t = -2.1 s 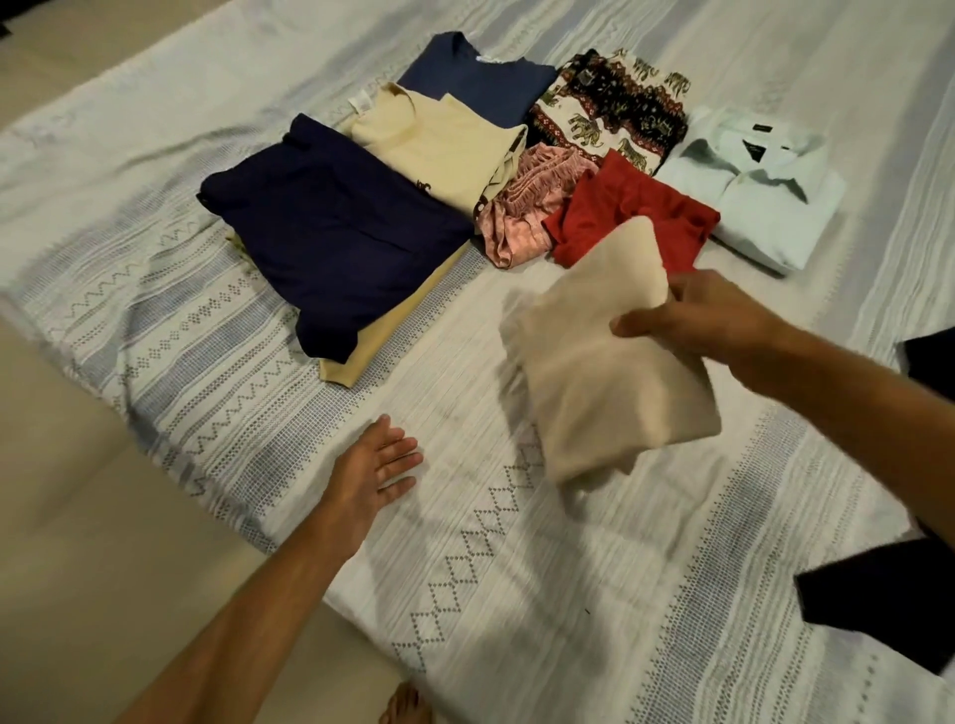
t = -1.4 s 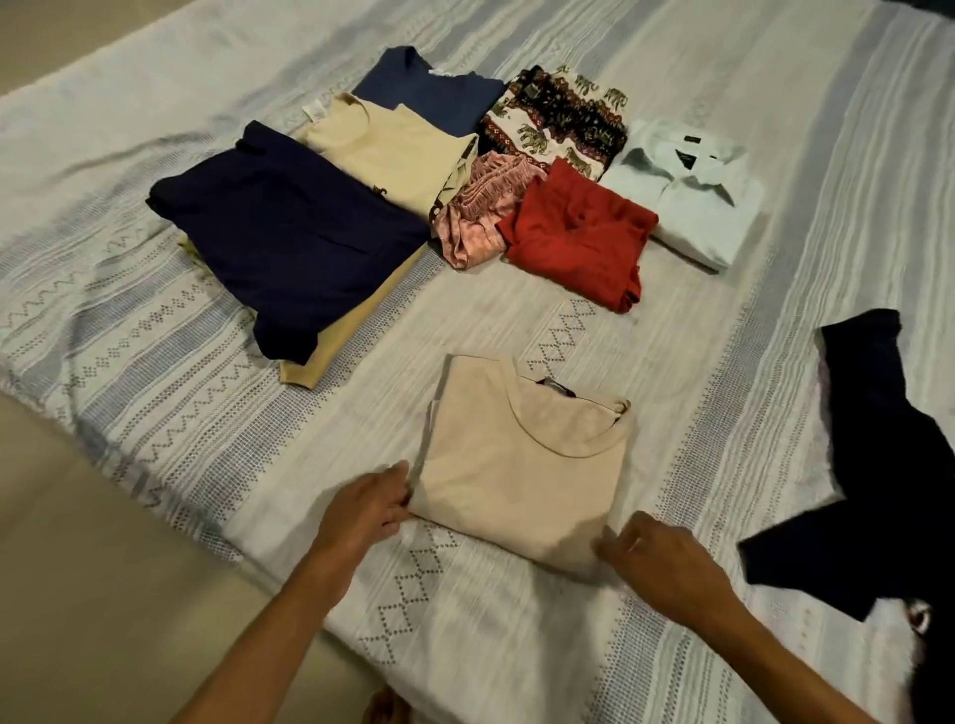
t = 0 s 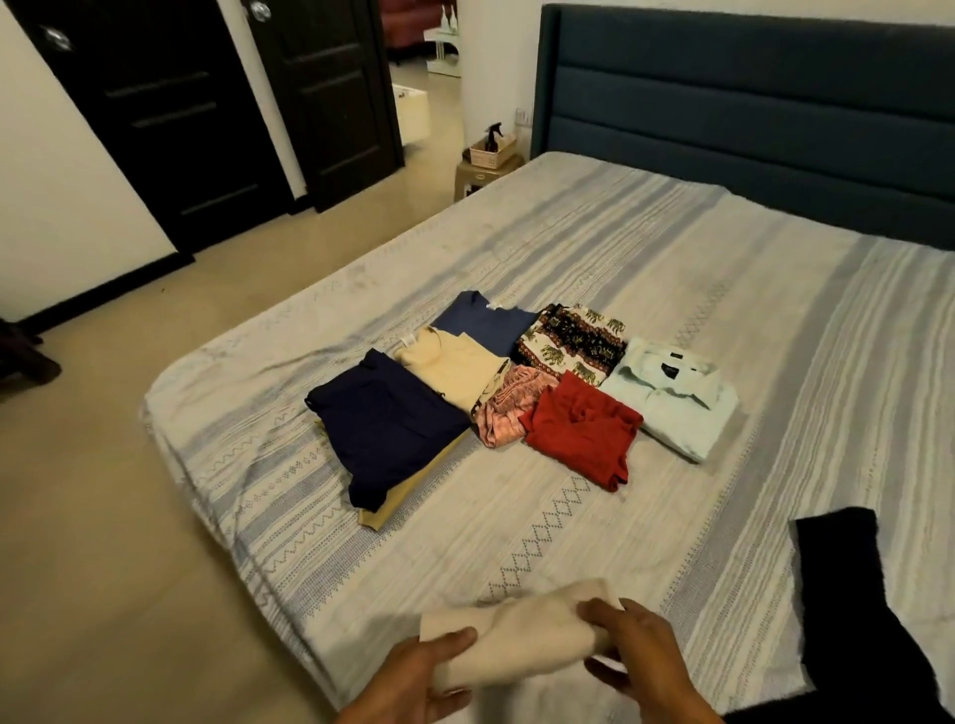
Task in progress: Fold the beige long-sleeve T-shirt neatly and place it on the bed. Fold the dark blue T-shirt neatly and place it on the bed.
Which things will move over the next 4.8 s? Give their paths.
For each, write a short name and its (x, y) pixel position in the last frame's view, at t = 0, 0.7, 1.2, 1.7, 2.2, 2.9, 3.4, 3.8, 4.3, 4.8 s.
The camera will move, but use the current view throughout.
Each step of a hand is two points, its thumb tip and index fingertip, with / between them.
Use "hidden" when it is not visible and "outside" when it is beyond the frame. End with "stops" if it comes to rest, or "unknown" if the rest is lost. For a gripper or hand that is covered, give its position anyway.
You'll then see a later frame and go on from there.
beige long-sleeve T-shirt: (518, 634) (486, 416) (461, 333) (452, 366) stops
dark blue T-shirt with white print: (862, 657) (862, 657) (862, 657) (862, 657) (862, 657) outside outside outside outside outside
left hand: (487, 652)/(477, 646) (420, 356)/(404, 353) (416, 327)/(397, 358) (451, 459)/(447, 468) (696, 697)/(689, 696) outside outside unknown
right hand: (580, 608)/(586, 614) (496, 339)/(512, 352) (493, 276)/(487, 280) (572, 563)/(572, 571) outside outside outside unknown

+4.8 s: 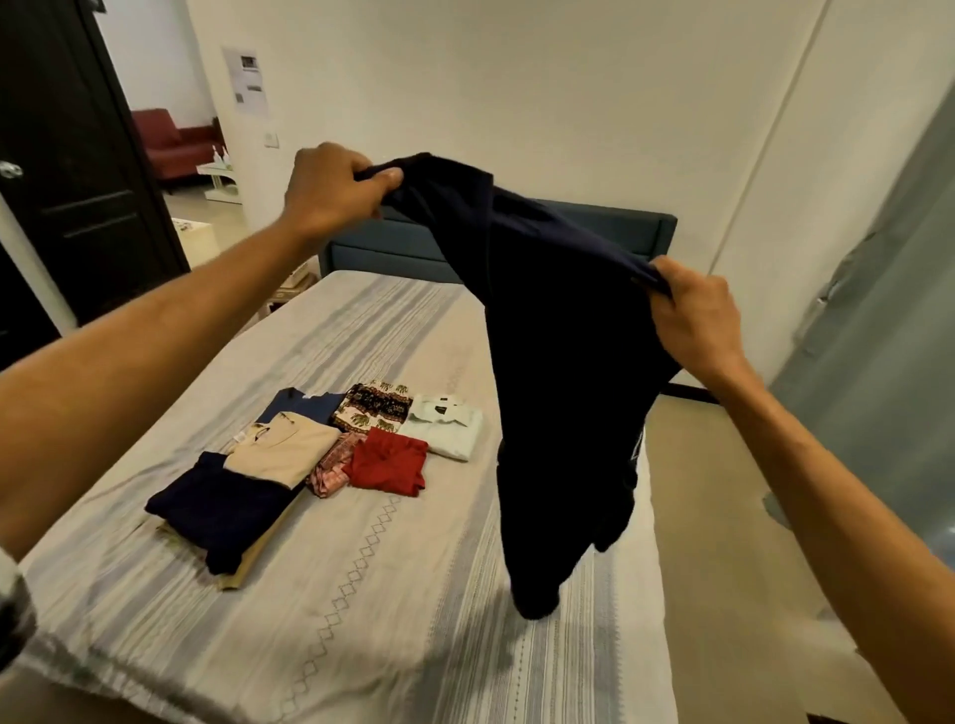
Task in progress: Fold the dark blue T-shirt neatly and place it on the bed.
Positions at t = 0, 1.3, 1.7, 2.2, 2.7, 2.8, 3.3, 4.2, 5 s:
dark blue T-shirt with white print: (564, 366) (629, 509) (680, 518) (719, 514) (590, 490) (601, 456) (641, 417) (555, 534) (458, 648)
left hand: (402, 170)/(387, 195) (575, 425)/(565, 430) (575, 379)/(570, 390) (664, 395)/(678, 410) (617, 404)/(622, 363) (568, 363)/(586, 340) (524, 344)/(545, 330) (472, 335)/(470, 338) (301, 636)/(305, 633)
right hand: (648, 281)/(648, 284) (604, 317)/(601, 324) (760, 334)/(796, 385) (779, 348)/(763, 369) (766, 450)/(746, 448) (753, 414)/(737, 402) (786, 341)/(771, 346) (700, 580)/(702, 556) outside

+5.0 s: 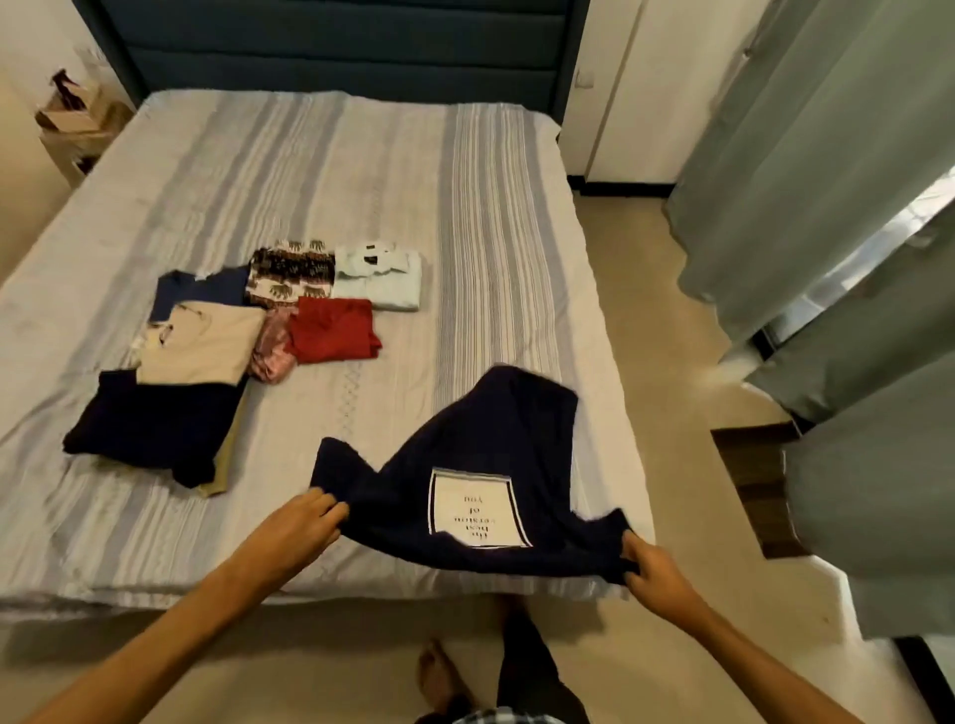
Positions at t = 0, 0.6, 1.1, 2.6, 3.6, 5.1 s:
dark blue T-shirt with white print: (480, 485) (480, 374) (479, 481) (509, 407) (551, 276) (514, 413)
left hand: (335, 529)/(335, 524) (285, 318)/(298, 322) (321, 486)/(294, 497) (426, 478)/(428, 490) (434, 48)/(435, 46) (480, 545)/(477, 545)
right hand: (635, 575)/(627, 562) (711, 356)/(706, 346) (706, 507)/(710, 523) (596, 458)/(595, 470) (750, 106)/(746, 89) (621, 536)/(609, 543)

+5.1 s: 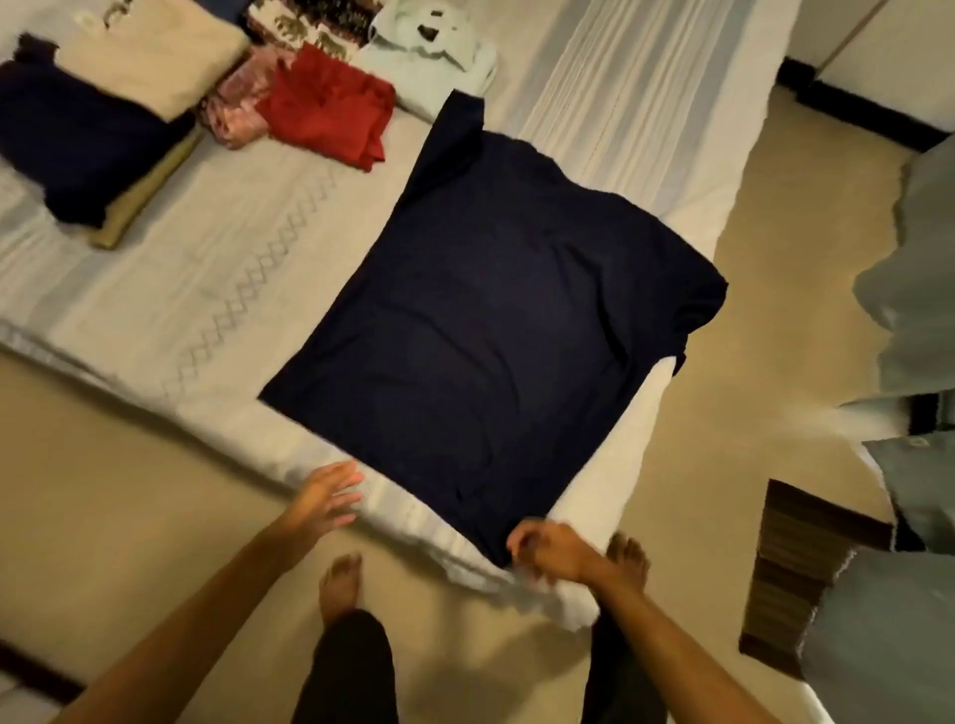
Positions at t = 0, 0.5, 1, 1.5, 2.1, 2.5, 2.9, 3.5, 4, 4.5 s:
dark blue T-shirt with white print: (492, 328) (512, 330) (508, 332) (549, 329) (504, 310) (503, 305) (513, 294) (479, 307) (521, 320) (533, 301)
left hand: (349, 473)/(354, 470) (523, 531)/(521, 528) (502, 553)/(484, 568) (544, 566)/(544, 570) (459, 480)/(434, 498) (455, 476)/(447, 505) (420, 465)/(400, 480) (347, 372)/(318, 379) (413, 500)/(414, 462) (533, 284)/(516, 287)
right hand: (543, 564)/(518, 564) (751, 308)/(756, 306) (671, 270)/(678, 271) (731, 271)/(732, 281) (630, 203)/(630, 218) (635, 221)/(637, 222) (593, 179)/(596, 172) (459, 137)/(450, 133) (595, 189)/(588, 180) (580, 170)/(584, 184)

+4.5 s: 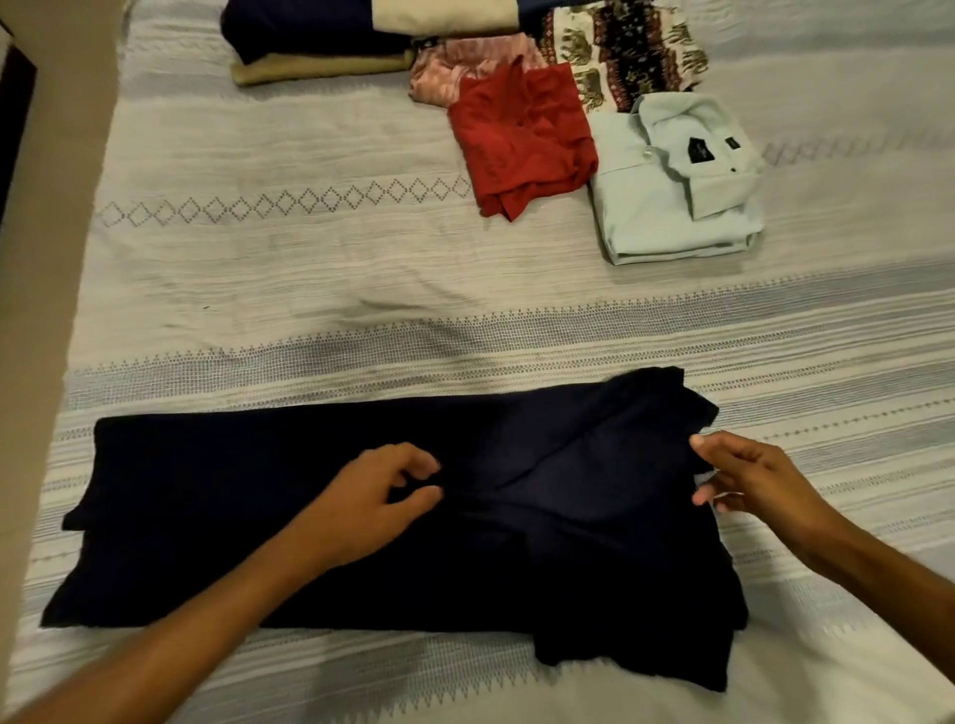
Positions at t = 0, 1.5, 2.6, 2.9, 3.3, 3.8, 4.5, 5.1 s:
dark blue T-shirt with white print: (433, 515) (435, 513) (415, 514) (457, 513) (476, 512) (412, 514) (526, 506) (525, 510)
left hand: (453, 498)/(448, 474) (524, 452)/(505, 448) (577, 575)/(548, 520) (450, 544)/(437, 527) (133, 519)/(72, 552) (160, 473)/(150, 475) (524, 527)/(493, 469) (378, 476)/(363, 479)
right hand: (692, 446)/(686, 464) (694, 501)/(711, 516) (685, 557)/(693, 554) (719, 549)/(750, 534) (352, 538)/(360, 469) (263, 486)/(262, 475) (503, 473)/(503, 469) (469, 472)/(472, 460)

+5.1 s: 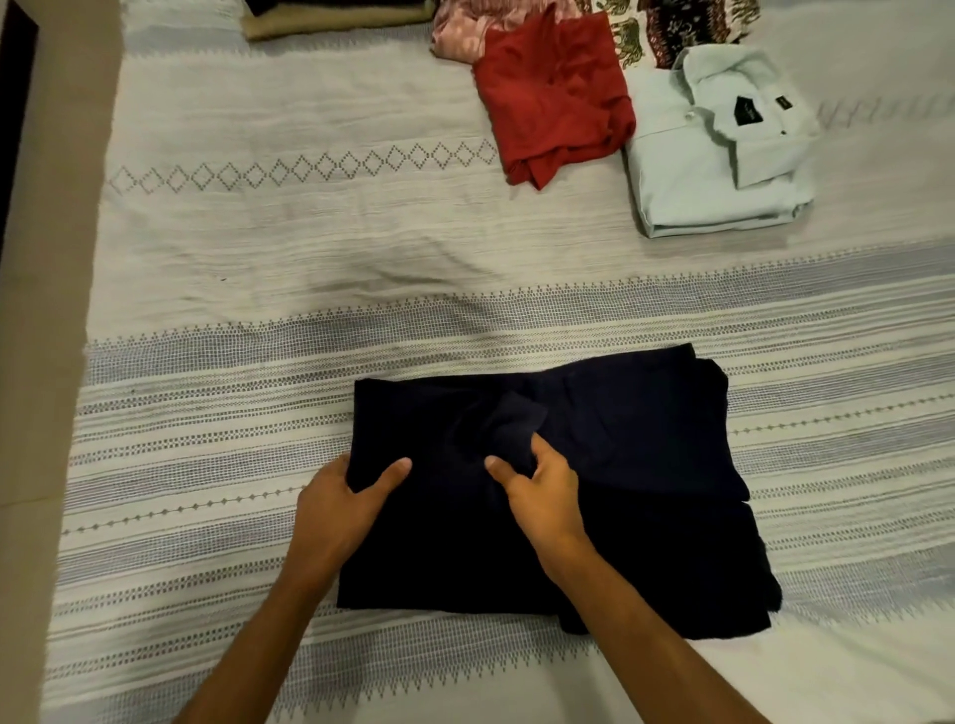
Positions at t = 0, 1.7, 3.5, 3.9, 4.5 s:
dark blue T-shirt with white print: (552, 493) (676, 498) hidden hidden (47, 228)
left hand: (403, 456)/(385, 458) (643, 476)/(598, 461) unknown
right hand: (494, 453)/(497, 441) (752, 452)/(738, 431) unknown

